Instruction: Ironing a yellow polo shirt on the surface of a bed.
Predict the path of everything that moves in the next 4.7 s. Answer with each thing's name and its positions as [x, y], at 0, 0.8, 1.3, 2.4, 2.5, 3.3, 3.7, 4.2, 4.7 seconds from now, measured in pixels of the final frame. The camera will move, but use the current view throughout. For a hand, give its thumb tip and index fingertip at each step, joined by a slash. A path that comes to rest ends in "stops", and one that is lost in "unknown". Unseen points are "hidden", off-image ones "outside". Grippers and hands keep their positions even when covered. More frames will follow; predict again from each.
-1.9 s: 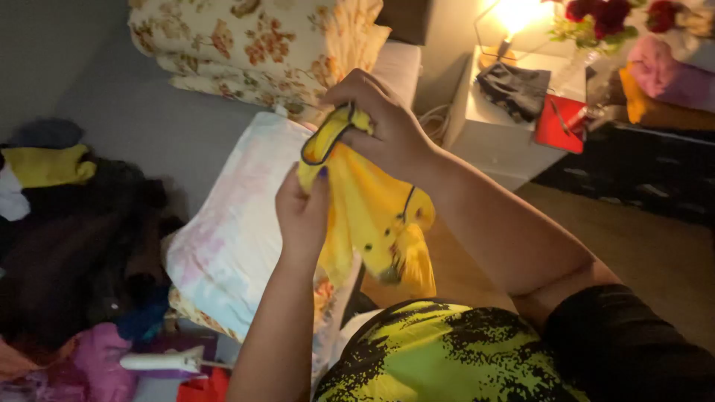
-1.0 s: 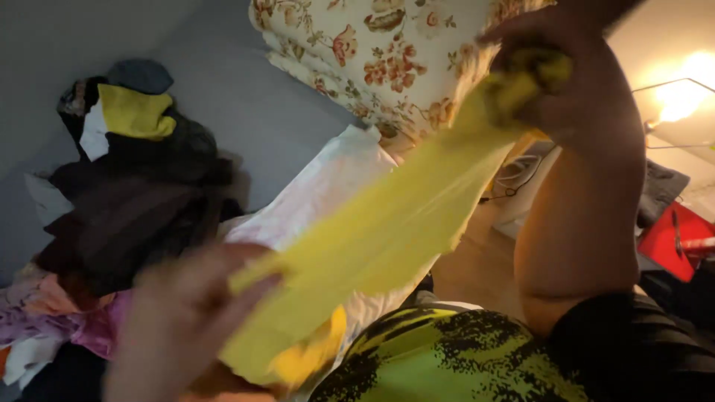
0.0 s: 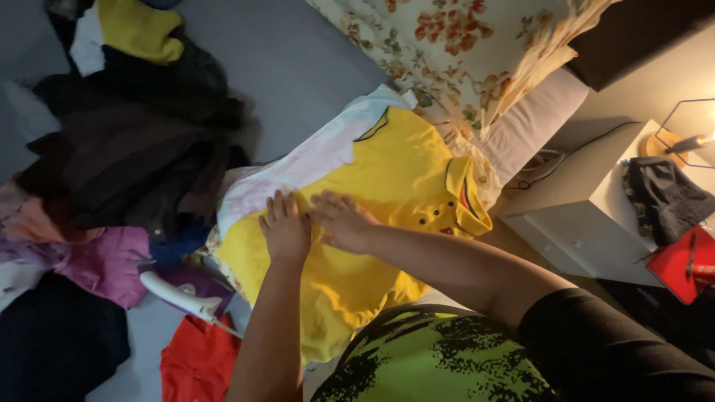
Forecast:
yellow polo shirt: [346, 229] [410, 146] stops
left hand: [307, 218]/[291, 195] [254, 217]/[235, 208] [319, 205]/[298, 185] [341, 214]/[325, 199] [342, 212]/[323, 196] [357, 222]/[345, 200] [351, 237]/[342, 224] [335, 246]/[338, 229] [325, 242]/[322, 223]
right hand: [322, 242]/[313, 215] [318, 240]/[306, 211] [329, 285]/[310, 265] [328, 257]/[326, 222] [332, 260]/[331, 224] [361, 265]/[362, 230] [352, 272]/[358, 245] [341, 268]/[345, 230] [344, 270]/[347, 235]

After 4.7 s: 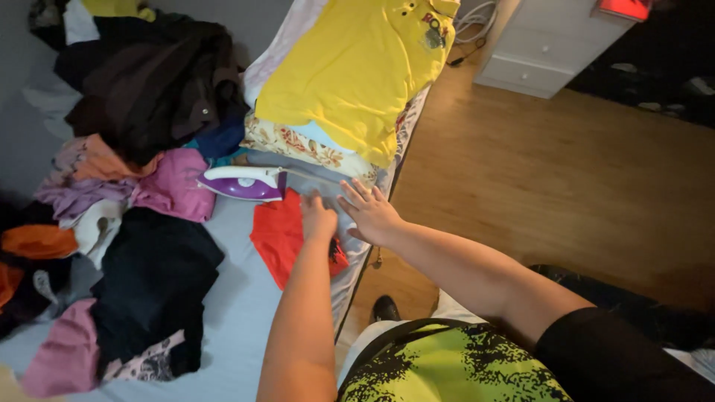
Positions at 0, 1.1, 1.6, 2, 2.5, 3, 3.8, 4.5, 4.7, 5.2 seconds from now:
purple and white iron: [246, 183] [259, 222] [349, 143] [415, 125] [426, 98] [427, 61] [393, 60] [381, 56] [382, 52] [389, 60]
left hand: [326, 210]/[316, 192] [302, 224]/[289, 208] [368, 198]/[372, 192] [399, 171]/[418, 152] [367, 110]/[356, 95] [347, 58]/[327, 60] [362, 94]/[344, 71] [332, 46]/[312, 48] [329, 37]/[322, 37] [375, 94]/[364, 56]
right hand: [351, 234]/[341, 199] [316, 225]/[310, 204] [345, 168]/[352, 156] [399, 114]/[401, 127] [408, 88]/[407, 83] [414, 58]/[417, 57] [385, 54]/[382, 45] [374, 76]/[372, 56] [378, 70]/[377, 46] [384, 55]/[383, 36]

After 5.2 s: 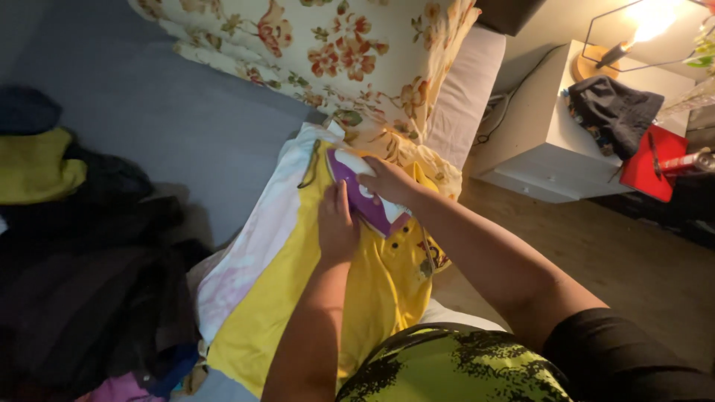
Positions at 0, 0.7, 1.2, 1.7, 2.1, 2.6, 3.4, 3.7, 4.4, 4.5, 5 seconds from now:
purple and white iron: [365, 192] [342, 237] [337, 230] [337, 238] [349, 222] [353, 210] [335, 206] [333, 223] [328, 218] [332, 213] [347, 204]
left hand: [352, 212]/[343, 181] [294, 202]/[288, 205] [275, 206]/[273, 208] [293, 224]/[285, 204] [324, 227]/[314, 201] [329, 221]/[318, 199] [293, 229]/[282, 213] [289, 232]/[276, 215] stops
right hand: [361, 181]/[360, 163] [338, 242]/[338, 214] [332, 227]/[331, 208] [333, 243]/[334, 214] [338, 217]/[345, 196] [351, 202]/[351, 194] [317, 198]/[318, 182] [328, 220]/[321, 202] [316, 218]/[312, 197] [319, 212]/[316, 191] [328, 190]/[335, 181]

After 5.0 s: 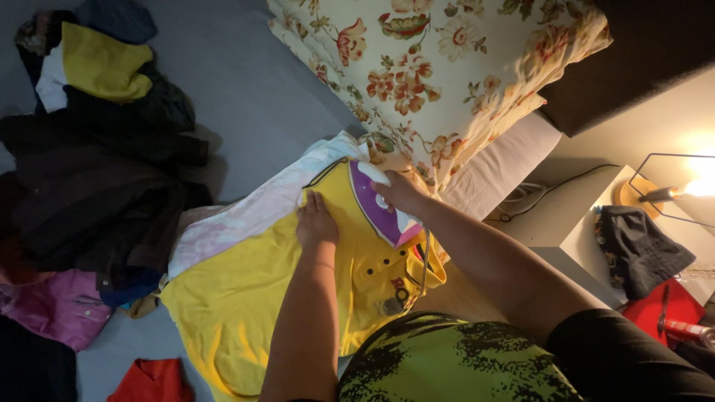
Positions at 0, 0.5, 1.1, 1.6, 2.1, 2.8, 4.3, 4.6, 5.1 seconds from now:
purple and white iron: [383, 204] [385, 207] [383, 203] [377, 225] [372, 222] [368, 220] [365, 222] [370, 216] [388, 209]
left hand: [323, 213]/[317, 195] [326, 212]/[318, 192] [345, 218]/[320, 197] [294, 209]/[286, 208] [339, 229]/[330, 205] [340, 230]/[329, 207] [340, 229]/[331, 207] [340, 231]/[327, 207] [329, 228]/[320, 206]
right hand: [373, 185]/[379, 182] [378, 191]/[380, 188] [386, 188]/[387, 183] [374, 212]/[374, 204] [366, 208]/[368, 199] [360, 207]/[362, 195] [354, 214]/[357, 195] [364, 211]/[367, 196] [390, 222]/[382, 199]

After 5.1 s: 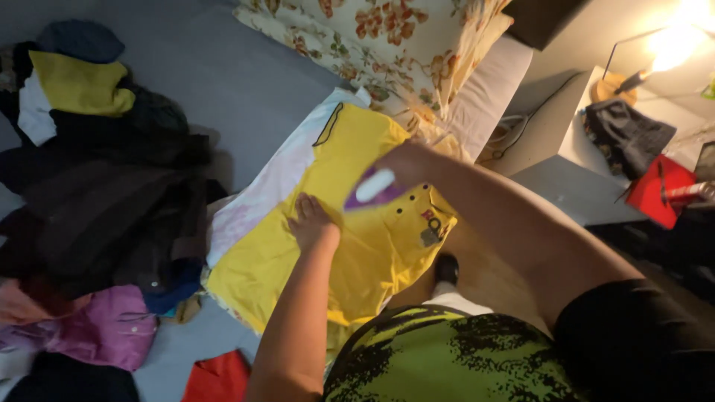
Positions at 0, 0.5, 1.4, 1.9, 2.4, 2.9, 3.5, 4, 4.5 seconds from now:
yellow polo shirt: [330, 229] [330, 229] [330, 229] [330, 229] [330, 229] [330, 229] [348, 376] outside outside
purple and white iron: [380, 188] [377, 212] [361, 225] [357, 234] [352, 267] [336, 273] [341, 286] [323, 252] [324, 266]
left hand: [325, 217]/[311, 196] [337, 221]/[324, 217] [331, 262]/[314, 242] [338, 288]/[311, 271] [338, 297]/[302, 291] [283, 299]/[261, 303] [208, 370]/[213, 363] [353, 298]/[345, 299] [322, 312]/[311, 316]
right hand: [384, 201]/[371, 179] [392, 206]/[378, 200] [379, 225]/[362, 212] [374, 236]/[360, 223] [367, 271]/[335, 264] [349, 275]/[319, 264] [356, 290]/[324, 276] [320, 253]/[303, 235] [330, 267]/[307, 254]

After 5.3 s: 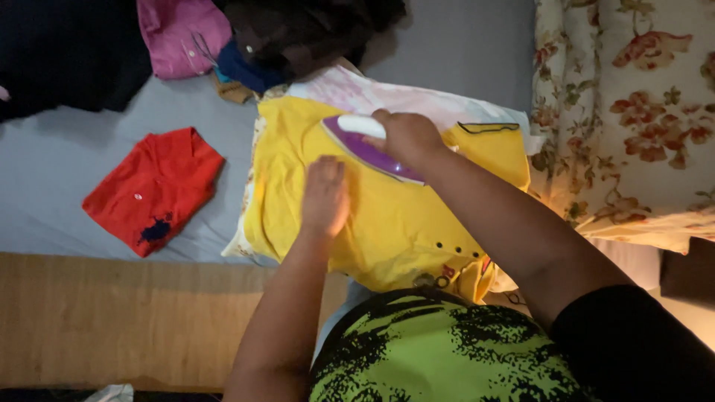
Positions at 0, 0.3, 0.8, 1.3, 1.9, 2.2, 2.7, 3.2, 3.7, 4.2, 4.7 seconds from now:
yellow polo shirt: [378, 199] [378, 199] [378, 199] [378, 199] [378, 199] [378, 199] [378, 199] [378, 199] [378, 199] [378, 199] [410, 135]
purple and white iron: [372, 146] [386, 141] [390, 161] [411, 162] [411, 184] [427, 173] [547, 221] [537, 228] [559, 226] [576, 221] [564, 211]
left hand: [343, 182]/[342, 160] [348, 180]/[340, 154] [368, 181]/[357, 154] [372, 182]/[355, 151] [381, 184]/[372, 153] [405, 181]/[405, 159] [540, 235]/[541, 191] [531, 229]/[558, 201] [536, 233]/[565, 203] [525, 239]/[550, 215] [466, 189]/[460, 185]
right hand: [369, 141]/[379, 123] [381, 133]/[396, 119] [378, 152]/[375, 121] [398, 145]/[403, 114] [408, 170]/[416, 141] [425, 184]/[449, 164] [518, 238]/[551, 240] [521, 243]/[545, 247] [545, 237]/[582, 238] [563, 237]/[612, 244] [469, 232]/[475, 224]

